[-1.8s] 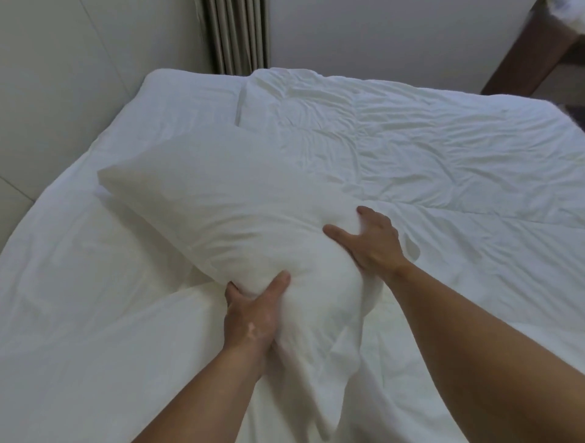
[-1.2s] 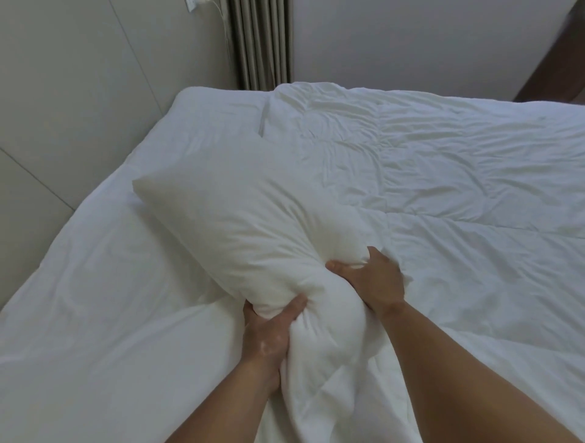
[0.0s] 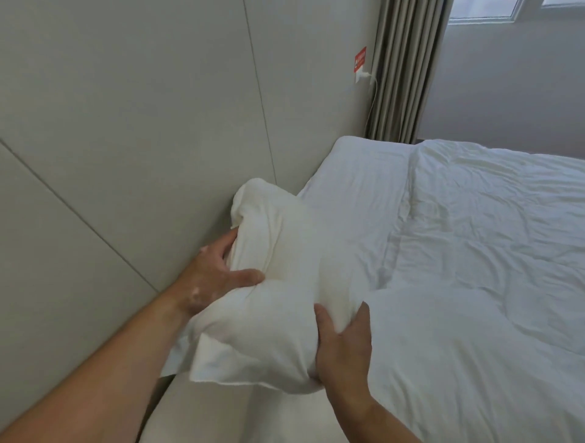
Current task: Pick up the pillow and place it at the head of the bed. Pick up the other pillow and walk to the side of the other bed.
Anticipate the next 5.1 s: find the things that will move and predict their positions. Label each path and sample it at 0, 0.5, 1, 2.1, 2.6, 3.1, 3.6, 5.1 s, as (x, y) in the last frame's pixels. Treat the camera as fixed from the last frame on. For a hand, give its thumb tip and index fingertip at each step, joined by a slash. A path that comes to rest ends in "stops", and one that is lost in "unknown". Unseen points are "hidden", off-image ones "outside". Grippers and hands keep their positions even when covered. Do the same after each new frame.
white pillow: (282, 279) (203, 287) (202, 302) (200, 318) (204, 331) (201, 325) (208, 311) (208, 311)
white pillow: (443, 375) (443, 375) (443, 375) (443, 375) (443, 375) (443, 375) (443, 375) (396, 386)
left hand: (266, 280)/(256, 229) (150, 309)/(166, 261) (141, 356)/(141, 310) (118, 387)/(97, 347) (136, 364)/(115, 338) (145, 368)/(118, 344) (163, 372)/(139, 340) (311, 386)/(279, 357)
right hand: (316, 305)/(341, 294) (176, 356)/(198, 345) (210, 326)/(215, 304) (208, 283)/(190, 270) (226, 269)/(220, 260) (231, 278)/(217, 255) (260, 297)/(250, 264) (483, 373)/(514, 388)

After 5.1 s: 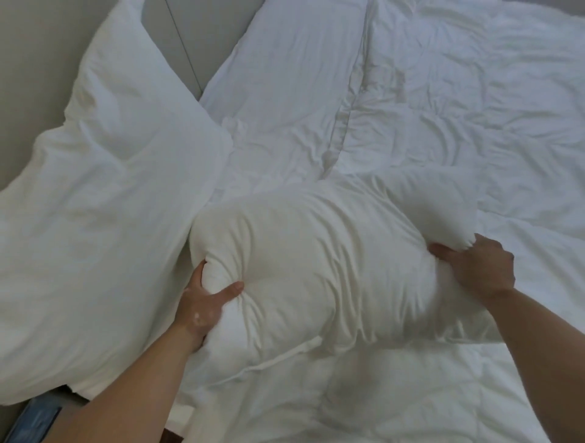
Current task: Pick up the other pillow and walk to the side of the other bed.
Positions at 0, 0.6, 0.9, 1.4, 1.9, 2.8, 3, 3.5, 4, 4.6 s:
white pillow: (340, 269) (369, 359) (411, 397) outside outside outside outside outside outside outside
left hand: (245, 284)/(207, 259) (261, 327)/(230, 264) (351, 386)/(325, 284) outside unknown
right hand: (429, 244)/(456, 253) (535, 409)/(554, 434) outside outside unknown

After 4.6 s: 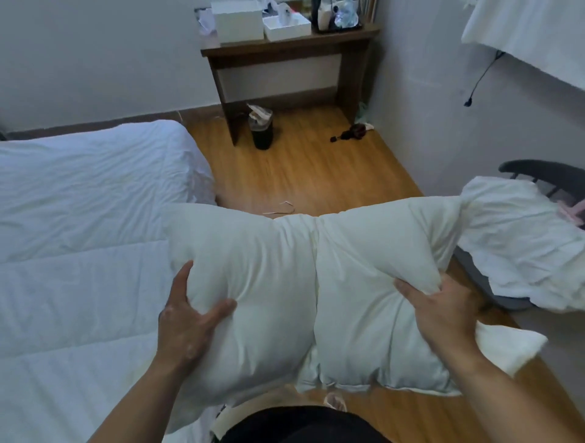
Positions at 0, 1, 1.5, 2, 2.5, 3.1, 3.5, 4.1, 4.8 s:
white pillow: (316, 303) (232, 89) (204, 54) (159, 28) (131, 14) (68, 18) (9, 22) outside outside
left hand: (234, 298)/(192, 260) (188, 92)/(158, 89) (168, 59)/(141, 63) (124, 33)/(103, 43) (101, 19)/(81, 31) (42, 31)/(18, 41) outside outside outside
right hand: (395, 282)/(412, 283) (269, 72)/(277, 73) (230, 33)/(237, 36) (182, 10)/(188, 12) outside outside outside/(21, 3) outside outside

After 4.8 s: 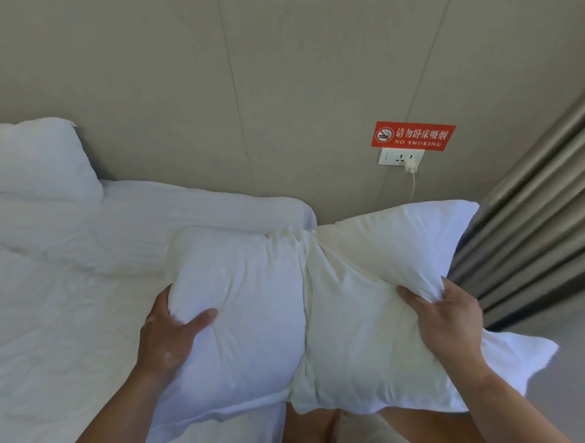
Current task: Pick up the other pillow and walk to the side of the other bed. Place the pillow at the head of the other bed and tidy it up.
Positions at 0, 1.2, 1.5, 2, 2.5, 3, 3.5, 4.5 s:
white pillow: (306, 318) (226, 192) (227, 210) (231, 213) (228, 218) (223, 198) (221, 166) (208, 162)
left hand: (215, 312)/(178, 286) (171, 185)/(147, 185) (171, 210)/(145, 207) (194, 198)/(192, 191) (208, 192)/(200, 196) (203, 176)/(192, 178) (198, 147)/(188, 143) (175, 149)/(168, 144)
right hand: (402, 288)/(418, 299) (275, 188)/(282, 188) (277, 200)/(290, 202) (262, 199)/(271, 183) (246, 197)/(259, 182) (244, 184)/(253, 182) (243, 158)/(254, 151) (244, 156)/(252, 146)

